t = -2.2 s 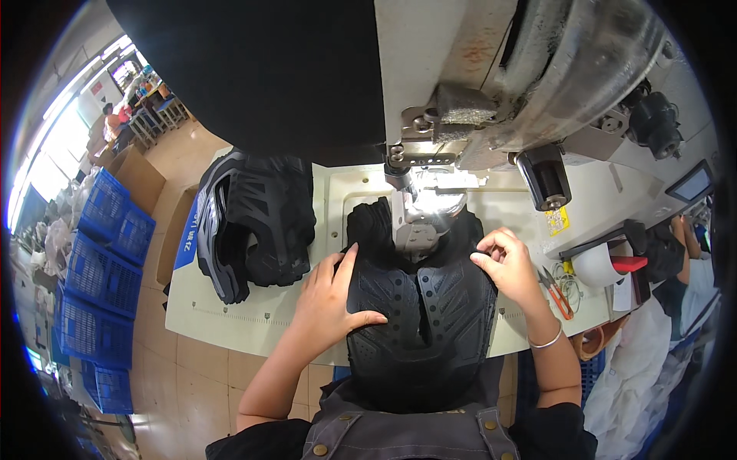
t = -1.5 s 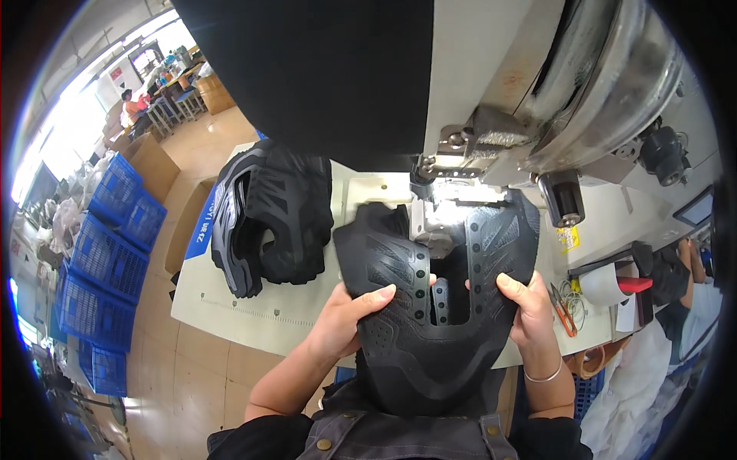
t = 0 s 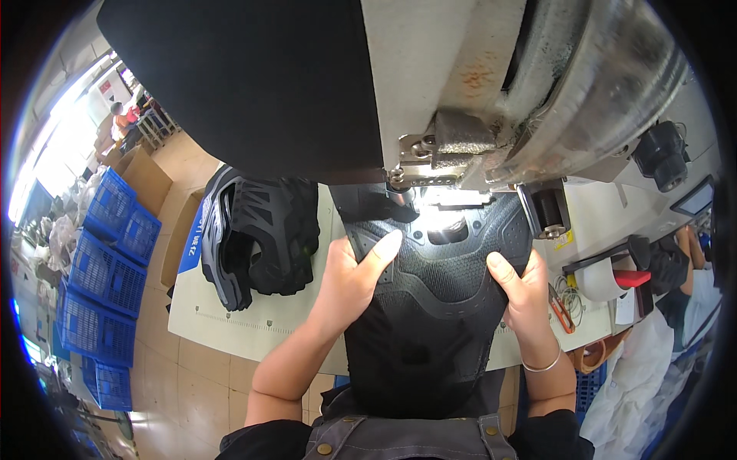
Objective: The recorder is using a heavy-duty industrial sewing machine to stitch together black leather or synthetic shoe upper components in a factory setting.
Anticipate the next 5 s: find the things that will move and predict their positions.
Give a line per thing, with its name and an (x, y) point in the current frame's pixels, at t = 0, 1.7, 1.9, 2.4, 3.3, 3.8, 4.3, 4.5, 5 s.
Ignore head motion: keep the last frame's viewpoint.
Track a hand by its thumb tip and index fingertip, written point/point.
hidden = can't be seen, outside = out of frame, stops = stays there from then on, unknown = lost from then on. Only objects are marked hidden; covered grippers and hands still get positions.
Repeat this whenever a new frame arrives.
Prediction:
black shoe upper: (443, 259) (431, 259) (432, 255) (430, 246) (414, 254) (411, 249) (407, 238) (407, 229) (401, 211)
left hand: (393, 235)/(403, 245) (410, 258)/(412, 258) (406, 249)/(404, 247) (399, 240)/(396, 226) (428, 307)/(434, 303) (378, 285)/(382, 276) (379, 244)/(381, 238) (379, 221)/(379, 215) (368, 191)/(371, 187)
right hand: (492, 255)/(485, 246) (504, 243)/(498, 223) (513, 229)/(511, 204) (510, 228)/(508, 206) (493, 299)/(489, 272) (497, 281)/(491, 244) (510, 270)/(504, 253) (511, 249)/(504, 234) (508, 217)/(500, 205)

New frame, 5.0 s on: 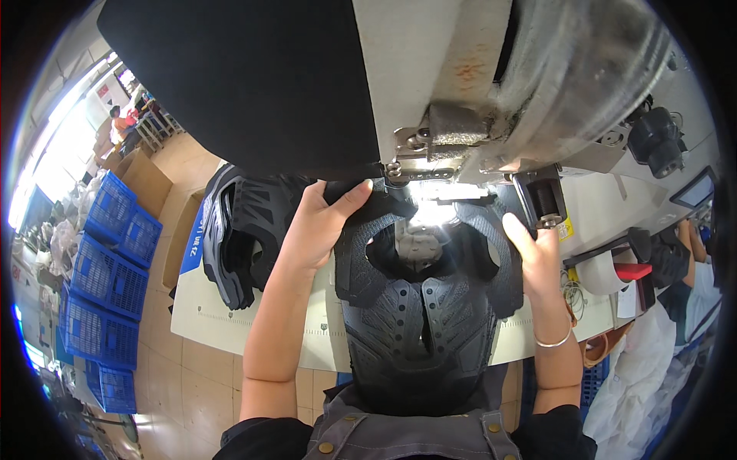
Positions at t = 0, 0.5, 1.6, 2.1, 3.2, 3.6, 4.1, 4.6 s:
black shoe upper: (403, 207) (228, 198) (265, 221) stops
black shoe upper: (421, 347) (421, 347) (432, 333) (424, 338) (441, 316) (443, 304) (444, 298) (443, 287)
left hand: (369, 187)/(372, 184) (208, 231)/(213, 225) (412, 327)/(369, 268) (403, 301)/(365, 249) (385, 259)/(397, 247) (389, 249)/(398, 238) (387, 242)/(395, 234) (403, 272)/(411, 271)
right hand: (510, 212)/(502, 200) (498, 189)/(489, 177) (500, 288)/(507, 259) (500, 267)/(500, 256) (511, 261)/(500, 239) (515, 264)/(504, 243) (511, 260)/(502, 234) (503, 279)/(500, 257)

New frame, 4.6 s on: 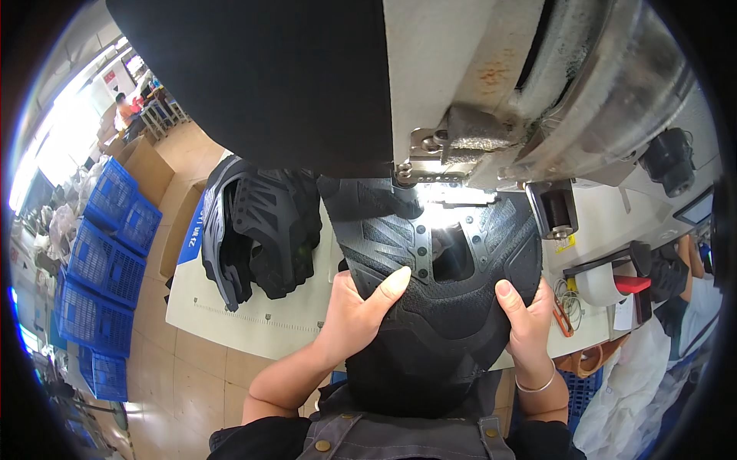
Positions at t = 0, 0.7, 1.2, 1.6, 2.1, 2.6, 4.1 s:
black shoe upper: (443, 290) (446, 246) (445, 239) (440, 240) (436, 251) (436, 246) (420, 264)
left hand: (404, 272)/(411, 272) (399, 209)/(405, 207) (394, 252)/(407, 257) (445, 302)/(450, 289) (413, 255)/(415, 237) (411, 237)/(407, 223) (385, 281)/(390, 276)
right hand: (503, 284)/(500, 262) (499, 229)/(497, 217) (483, 253)/(478, 235) (466, 281)/(457, 274) (514, 239)/(510, 214) (517, 230)/(516, 206) (508, 295)/(508, 262)

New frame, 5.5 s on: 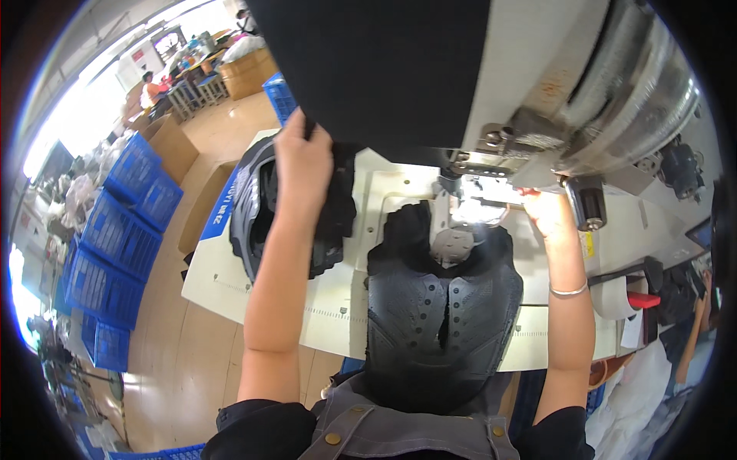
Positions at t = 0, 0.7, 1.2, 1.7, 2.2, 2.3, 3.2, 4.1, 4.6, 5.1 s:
black shoe upper: (328, 172) (293, 194) (298, 197) stops
black shoe upper: (441, 339) (441, 339) (452, 347) (452, 305) (463, 295) (464, 295) (470, 244) (464, 239) (456, 248) (458, 245)
left hand: (323, 123)/(321, 115) (262, 209)/(239, 179) (379, 324)/(372, 353) (398, 252)/(415, 240) (426, 259)/(437, 244) (428, 261)/(438, 247) (426, 192)/(430, 177) (459, 292)/(462, 274) (437, 245)/(440, 242) (437, 239)/(439, 234)
right hand: (524, 186)/(521, 180) (507, 277)/(512, 272) (518, 295)/(507, 272) (539, 251)/(529, 231) (529, 267)/(529, 245) (530, 269)/(529, 246) (521, 225)/(522, 209) (486, 283)/(477, 285) (523, 254)/(526, 233) (535, 241)/(534, 221)

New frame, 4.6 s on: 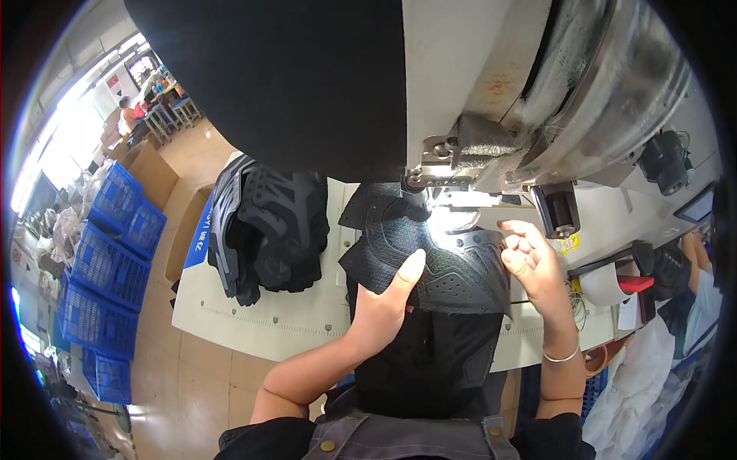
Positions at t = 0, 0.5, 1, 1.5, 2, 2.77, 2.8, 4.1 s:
black shoe upper: (435, 255) (437, 252) (438, 246) (437, 249) (430, 255) (428, 263) (429, 263) (410, 218)
left hand: (415, 255)/(419, 250) (414, 249)/(416, 243) (412, 241)/(413, 230) (406, 259)/(420, 287) (449, 300)/(453, 288) (413, 292)/(420, 280) (413, 294)/(420, 279) (375, 214)/(378, 213)
right hand: (507, 254)/(509, 231) (518, 240)/(516, 219) (517, 237)/(515, 214) (512, 243)/(510, 220) (494, 282)/(497, 254) (488, 217)/(478, 197) (490, 213)/(483, 193) (517, 222)/(512, 208)

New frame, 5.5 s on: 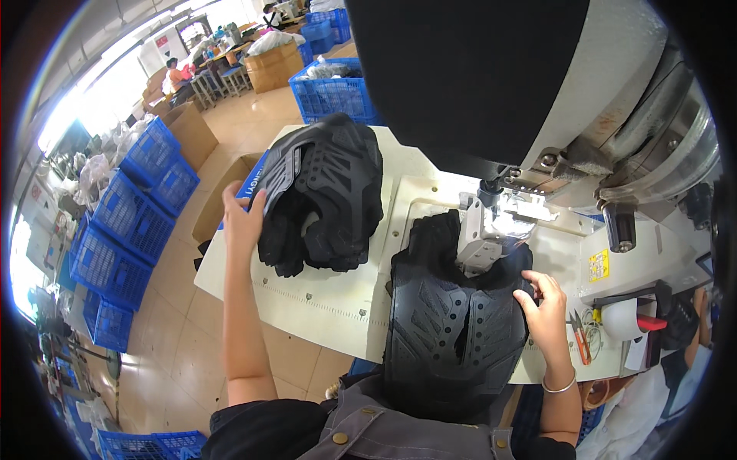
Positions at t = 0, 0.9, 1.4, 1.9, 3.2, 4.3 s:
black shoe upper: (458, 351) (479, 361) (484, 322) (490, 304) (502, 252) (498, 261)
left hand: (260, 194)/(245, 185) (432, 316)/(443, 330) (444, 295)/(454, 277) (459, 275)/(468, 265) (462, 208)/(469, 203) (488, 261)/(488, 262)
right hand: (517, 298)/(528, 275) (549, 304)/(539, 281) (559, 280)/(555, 260) (556, 290)/(551, 267) (533, 270)/(528, 260) (558, 258)/(555, 234)

